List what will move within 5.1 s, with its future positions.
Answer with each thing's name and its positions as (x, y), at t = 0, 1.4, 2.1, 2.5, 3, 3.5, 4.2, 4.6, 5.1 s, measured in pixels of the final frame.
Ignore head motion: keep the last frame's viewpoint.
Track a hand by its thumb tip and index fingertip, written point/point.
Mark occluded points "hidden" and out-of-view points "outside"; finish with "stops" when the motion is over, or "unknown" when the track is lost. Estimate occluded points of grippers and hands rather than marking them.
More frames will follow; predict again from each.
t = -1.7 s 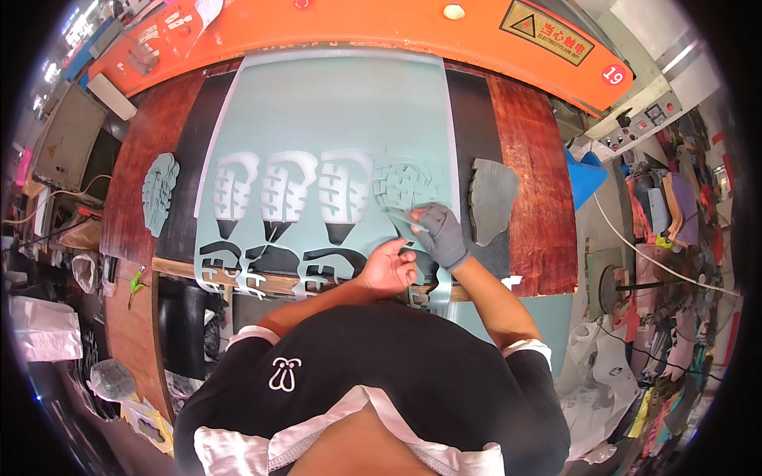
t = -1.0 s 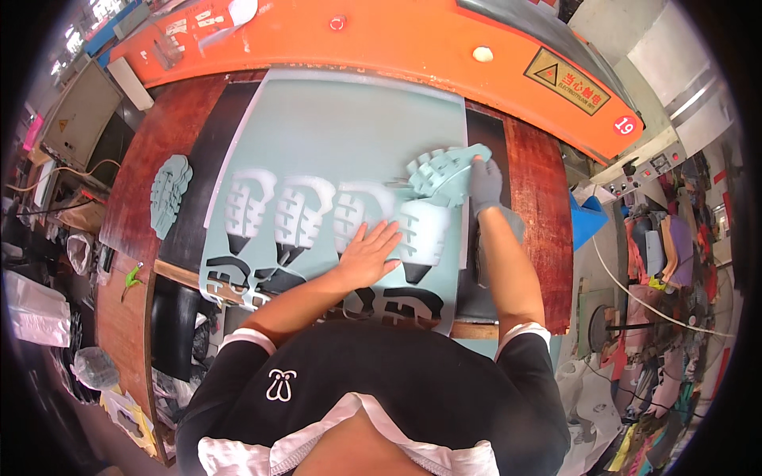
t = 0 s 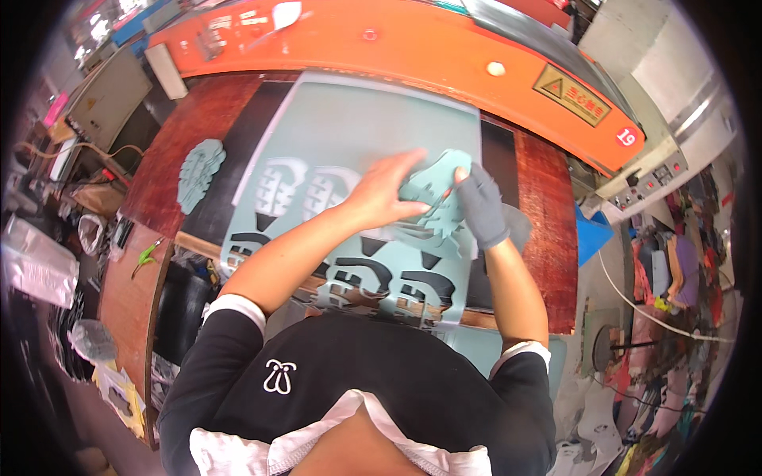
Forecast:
pale green cut shoe pieces: (436, 193) (201, 170) stops
pale green sheet with cutouts: (363, 181) (363, 181) (363, 181) (356, 191) (349, 208) (350, 210) (352, 199) stops
grey shoe-shaped cutting die: (516, 226) (516, 226) (516, 226) (516, 226) (516, 226) (516, 226) (507, 229) (510, 229) (404, 175)
left hand: (417, 203)/(411, 159) (186, 227)/(178, 219) (208, 224)/(206, 215) (229, 226)/(234, 232) (232, 214)/(230, 208) (233, 204)/(231, 198) (269, 186)/(266, 169) (235, 212)/(236, 201) (235, 212)/(237, 201)
right hand: (460, 170)/(451, 172) (189, 200)/(181, 189) (408, 219)/(427, 213) (473, 281)/(470, 285) (474, 274)/(479, 278) (467, 263)/(467, 267) (487, 241)/(520, 235) (495, 239)/(520, 227) (396, 178)/(422, 164)

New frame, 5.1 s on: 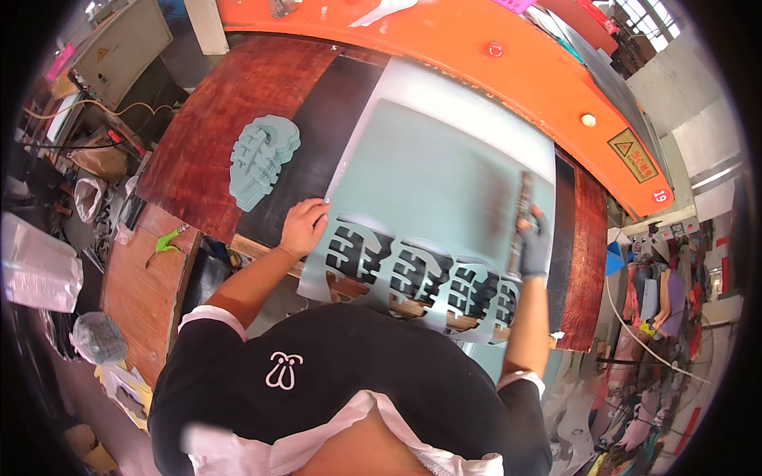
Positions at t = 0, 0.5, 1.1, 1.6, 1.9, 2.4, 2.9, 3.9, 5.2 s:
pale green sheet with cutouts: (431, 214) (431, 214) (431, 214) (431, 214) (431, 214) (431, 214) (457, 211) (442, 239) (475, 210)
grey shoe-shaped cutting die: (522, 218) (388, 156) (386, 159) (384, 156) (382, 158) (389, 151) (389, 151) hidden (434, 137)
red wooden sliding press table: (417, 190) (417, 190) (417, 190) (417, 190) (417, 190) (417, 190) (418, 192) (441, 224) (467, 159)
left hand: (325, 219)/(328, 207) (324, 218)/(327, 205) (373, 126)/(376, 117) (368, 120)/(375, 117) (367, 118)/(373, 115) (309, 198)/(309, 176) (310, 223)/(300, 233) (300, 168)/(290, 176) (348, 210)/(339, 216)
right hand: (521, 223)/(533, 209) (372, 164)/(402, 152) (369, 215)/(399, 172) (374, 209)/(395, 173) (372, 211)/(392, 175) (486, 276)/(506, 274) (505, 286)/(520, 282) (532, 255)/(532, 258) (433, 168)/(460, 147)

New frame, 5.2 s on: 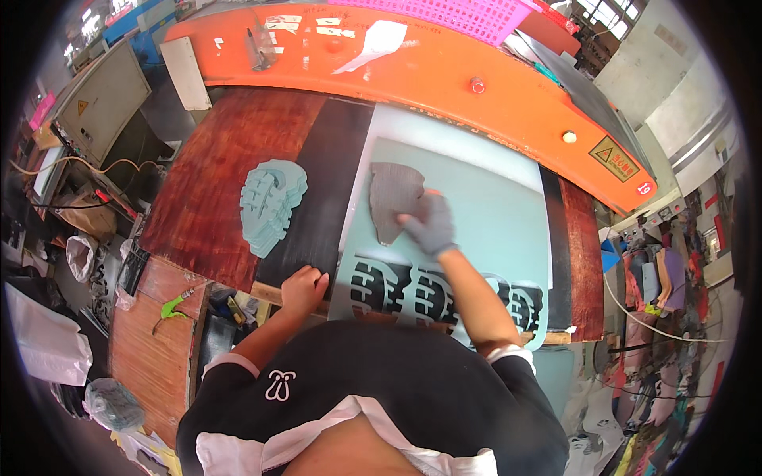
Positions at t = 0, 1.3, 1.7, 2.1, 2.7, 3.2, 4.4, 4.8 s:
pale green sheet with cutouts: (458, 232) (458, 232) (458, 232) (458, 232) (458, 232) (439, 240) (424, 295) (425, 283)
grey shoe-shaped cutting die: (395, 199) (442, 224) stops
red wooden sliding press table: (411, 220) (411, 220) (411, 220) (411, 220) (411, 220) (428, 246) (416, 286) (413, 269)
left hand: (326, 275)/(319, 281) (344, 260)/(348, 245) (348, 256)/(352, 241) unknown
right hand: (404, 221)/(429, 194) (415, 243)/(439, 221) (416, 231)/(444, 213) (416, 239)/(443, 220) (482, 299)/(498, 289) (491, 300)/(501, 298) (521, 298)/(519, 303) (525, 296)/(525, 300)

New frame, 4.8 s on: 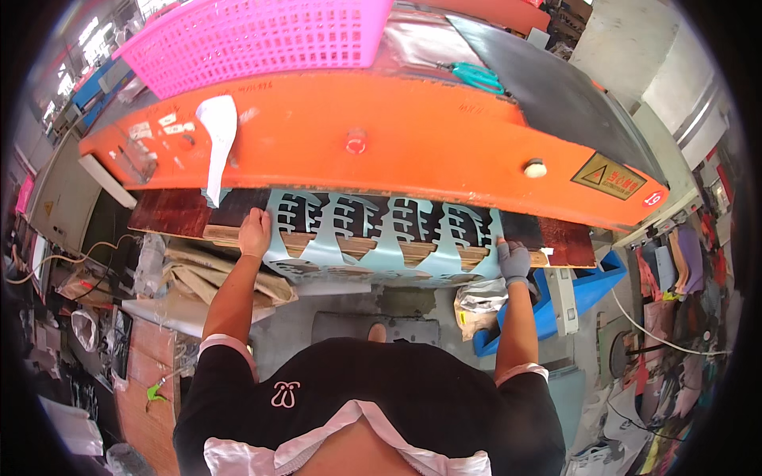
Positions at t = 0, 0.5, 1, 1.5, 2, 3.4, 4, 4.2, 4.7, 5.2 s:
pale green sheet with cutouts: (381, 232) (387, 186) (385, 201) (385, 201) (385, 201) (387, 189) (400, 241) (400, 241) (392, 223) (391, 212)
grey shoe-shaped cutting die: (353, 136) (353, 136) (356, 157) (355, 136) (407, 145) (415, 164) stops
red wooden sliding press table: (369, 223) (371, 192) (369, 197) (369, 197) (369, 197) (376, 188) (400, 232) (400, 232) (394, 211) (385, 218)
left hand: (267, 212)/(263, 215) (273, 230)/(269, 232) (274, 243)/(267, 234) (338, 197)/(335, 174) (337, 198)/(337, 179) (334, 195)/(332, 188) (327, 233)/(319, 229) (331, 235)/(322, 231) (328, 208)/(317, 201) (325, 258)/(314, 251)
right hand: (499, 239)/(503, 246) (517, 248)/(517, 258) (352, 192)/(380, 166) (352, 172)/(380, 152) (404, 185)/(428, 166) (485, 264)/(498, 261) (526, 181)/(521, 181) (511, 241)/(511, 238) (501, 225)/(501, 227) (513, 262)/(514, 271)

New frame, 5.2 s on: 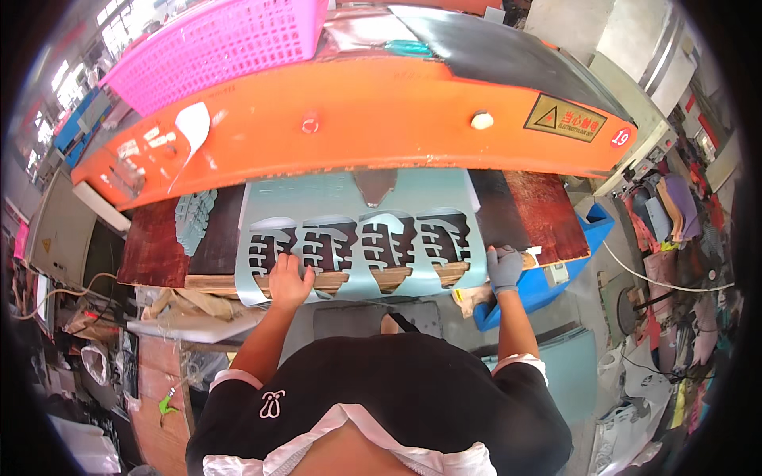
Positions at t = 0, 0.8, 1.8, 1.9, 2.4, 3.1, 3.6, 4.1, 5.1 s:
grey shoe-shaped cutting die: (375, 182) (385, 181) (430, 183) stops
red wooden sliding press table: (355, 226) (354, 210) (354, 210) (354, 210) (354, 210) (354, 210) (354, 210) (354, 210) (357, 215)
left hand: (309, 270)/(298, 265) (324, 304)/(314, 296) (313, 306)/(303, 299) (312, 305)/(303, 298) (313, 308)/(304, 300) (310, 308)/(302, 302) (310, 307)/(302, 300) (312, 308)/(305, 301) (390, 231)/(392, 218)
right hand: (492, 251)/(495, 260) (365, 206)/(396, 182) (415, 206)/(438, 182) (415, 204)/(438, 178) (417, 206)/(439, 180) (417, 205)/(438, 183) (417, 205)/(439, 183) (492, 236)/(503, 233) (477, 232)/(475, 234)

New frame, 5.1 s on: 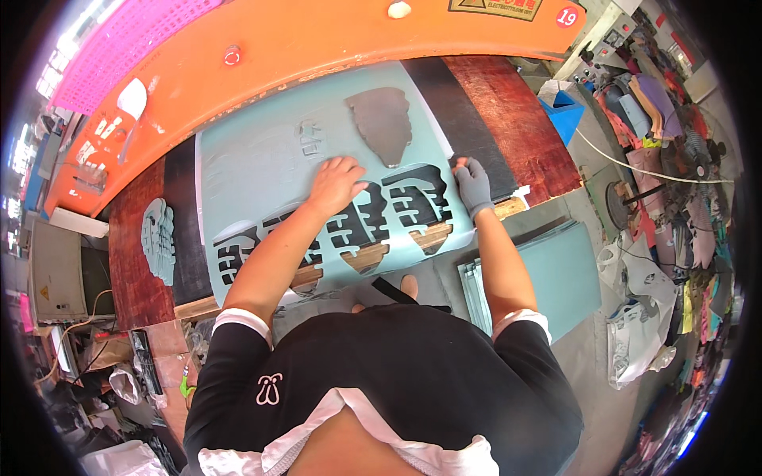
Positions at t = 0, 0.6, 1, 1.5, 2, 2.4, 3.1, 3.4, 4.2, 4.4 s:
pale green sheet with cutouts: (316, 184) (305, 182) (309, 185) (315, 180) (329, 183) (324, 200) (332, 209) (330, 209) (297, 200) (297, 200)
grey shoe-shaped cutting die: (381, 123) (381, 123) (381, 123) (381, 123) (381, 123) hidden hidden hidden (379, 131) (406, 124)
red wooden sliding press table: (319, 181) (315, 178) (318, 181) (317, 176) (329, 183) (331, 192) (339, 190) (335, 201) (288, 192) (288, 192)
left hand: (362, 187)/(361, 171) (340, 190)/(345, 182) (343, 181)/(345, 175) (345, 275)/(328, 253) (346, 258)/(326, 239) (324, 226)/(306, 208) (317, 213)/(300, 197) (333, 235)/(313, 218) (356, 289)/(342, 270) (360, 291)/(345, 272)
right hand: (459, 166)/(457, 168) (438, 193)/(438, 193) (437, 188)/(437, 184) (470, 192)/(471, 191) (472, 174)/(472, 174) (428, 98)/(420, 102) (417, 163)/(425, 161) (444, 176)/(447, 174) (381, 145)/(404, 109) (418, 119)/(424, 106)

